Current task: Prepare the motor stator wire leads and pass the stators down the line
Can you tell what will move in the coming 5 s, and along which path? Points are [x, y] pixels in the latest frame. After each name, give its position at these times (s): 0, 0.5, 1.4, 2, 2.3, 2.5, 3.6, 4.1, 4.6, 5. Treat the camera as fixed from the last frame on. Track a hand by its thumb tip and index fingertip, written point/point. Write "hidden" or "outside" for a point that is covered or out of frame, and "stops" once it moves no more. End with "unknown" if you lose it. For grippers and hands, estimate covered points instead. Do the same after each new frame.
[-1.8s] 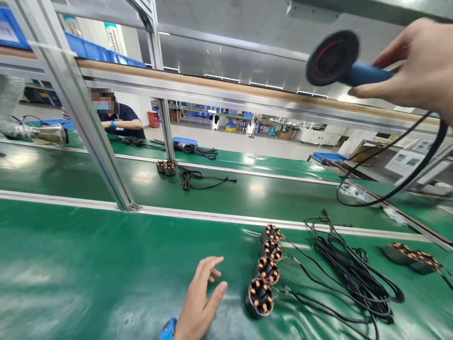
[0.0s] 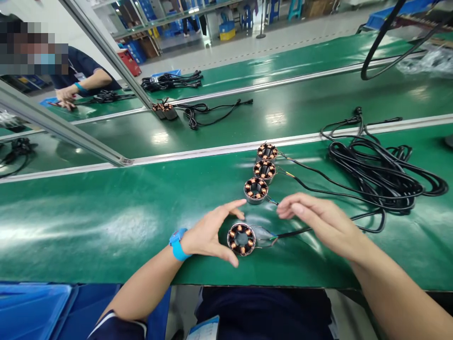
copper-wound motor stator: [256, 190] [256, 188] [243, 207] stops
copper-wound motor stator: [265, 170] [265, 170] [266, 170] [262, 179] [256, 188] stops
copper-wound motor stator: [267, 152] [267, 152] [267, 152] [267, 152] [267, 152] [268, 155] [287, 174] stops
copper-wound motor stator: [160, 110] [160, 110] [160, 110] [160, 110] [160, 110] [160, 110] [160, 110] [213, 107] [212, 111] [200, 165]
copper-wound motor stator: [170, 112] [170, 112] [170, 112] [170, 112] [170, 112] [170, 112] [170, 112] [190, 111] [219, 110] [210, 162]
left hand: [247, 255]/[247, 202] [250, 198]/[258, 196] [263, 180]/[266, 172] [258, 187]/[269, 194] [264, 165]/[269, 160] [267, 162]/[271, 160] [225, 193]/[224, 176] [231, 191]/[226, 178] [234, 192]/[229, 180] [235, 212]/[228, 188]
right hand: [289, 204]/[278, 210] [269, 191]/[271, 204] [288, 162]/[285, 168] [285, 167]/[282, 183] [306, 141]/[299, 151] [284, 149]/[283, 161] [235, 129]/[239, 130] [198, 110]/[206, 100] [205, 112]/[212, 112] [199, 167]/[205, 165]

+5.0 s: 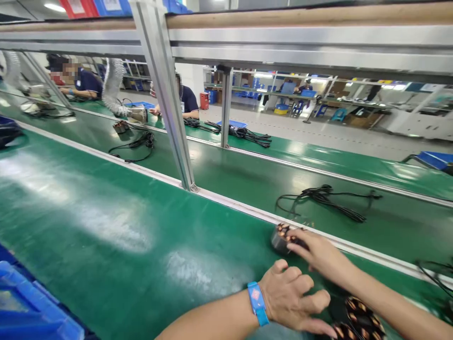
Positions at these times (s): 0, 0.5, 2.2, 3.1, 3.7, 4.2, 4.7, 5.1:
copper-wound motor stator: [345, 334] [345, 334] [345, 334] [345, 334] [345, 334] [345, 334] [419, 334] outside
copper-wound motor stator: [368, 329] [368, 329] [388, 323] outside outside outside outside outside
copper-wound motor stator: [358, 309] [358, 309] [358, 309] [358, 309] [358, 309] [358, 309] outside outside
copper-wound motor stator: [282, 237] [261, 269] stops
copper-wound motor stator: [297, 243] [283, 301] stops
bundle of black power cords: [322, 197] [329, 218] [373, 250] stops
left hand: outside/[322, 295] outside/[338, 326] outside outside outside outside outside outside
right hand: [288, 244]/[285, 238] [339, 228]/[319, 208] unknown

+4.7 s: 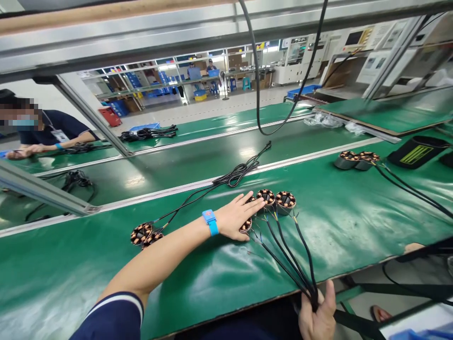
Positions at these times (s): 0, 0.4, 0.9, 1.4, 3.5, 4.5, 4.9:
copper-wound motor stator: [245, 225] [286, 206] [314, 171] [309, 170] hidden hidden hidden
copper-wound motor stator: [251, 203] [287, 185] [315, 161] [313, 160] hidden hidden hidden
copper-wound motor stator: [265, 198] [301, 181] [331, 158] [324, 153] hidden hidden hidden
copper-wound motor stator: [285, 201] [314, 195] [345, 169] [341, 158] hidden hidden hidden
copper-wound motor stator: [142, 233] [142, 233] hidden hidden [215, 207] [208, 204] [212, 203]
copper-wound motor stator: [152, 241] [152, 241] hidden hidden [215, 226] [210, 224] [215, 226]
large bundle of black power cords: [314, 300] [375, 274] [442, 209] [398, 214] hidden hidden hidden
bundle of black power cords: [239, 173] [239, 173] [239, 173] [239, 173] [301, 199] [295, 194] [295, 194]
left hand: [247, 241]/[264, 203] [290, 221]/[300, 184] [344, 195]/[341, 186] [357, 196]/[341, 173] [222, 243]/[218, 226] [209, 220]/[215, 214] [213, 211]/[221, 209]
right hand: [306, 290]/[335, 281] [373, 260]/[384, 248] [436, 201]/[443, 188] [390, 205]/[398, 197] [294, 204]/[301, 193] [229, 198]/[232, 202] [220, 197]/[227, 205]

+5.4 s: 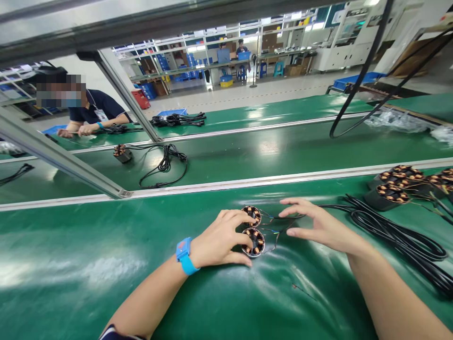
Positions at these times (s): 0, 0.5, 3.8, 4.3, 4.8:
left hand: [254, 265]/[251, 247] [265, 216]/[263, 214] unknown
right hand: [285, 230]/[280, 216] [275, 219]/[271, 219] [321, 315]/[318, 322] outside [342, 295]/[338, 290]

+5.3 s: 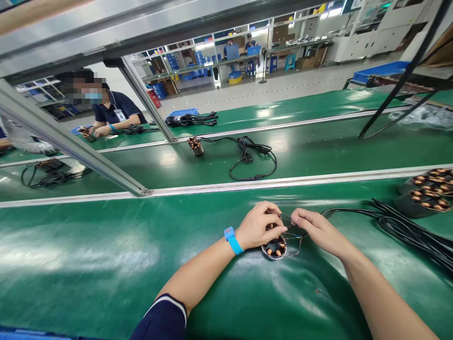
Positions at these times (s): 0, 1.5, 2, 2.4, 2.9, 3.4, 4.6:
copper-wound motor stator: [194, 144] [194, 144] [203, 140] [213, 143] [228, 149] [218, 195] [259, 186]
copper-wound motor stator: [198, 149] [198, 149] [213, 153] [222, 156] [231, 158] [222, 215] [258, 204]
bundle of black power cords: [251, 154] [251, 154] [251, 154] [251, 154] [277, 136] [276, 150] [435, 227]
left hand: [285, 230]/[280, 228] [254, 195]/[249, 186] [223, 150]/[220, 144] unknown

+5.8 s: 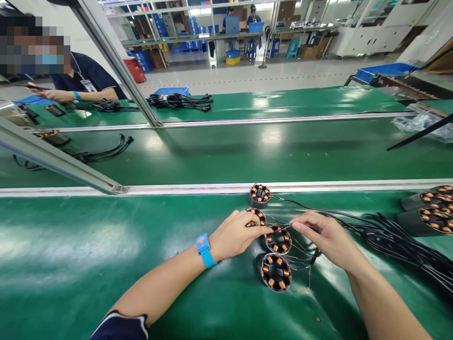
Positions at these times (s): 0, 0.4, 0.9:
left hand: [258, 234]/[271, 231] [258, 206]/[265, 201] [261, 201]/[271, 199]
right hand: [294, 225]/[291, 228] [287, 201]/[282, 201] [288, 194]/[284, 201]

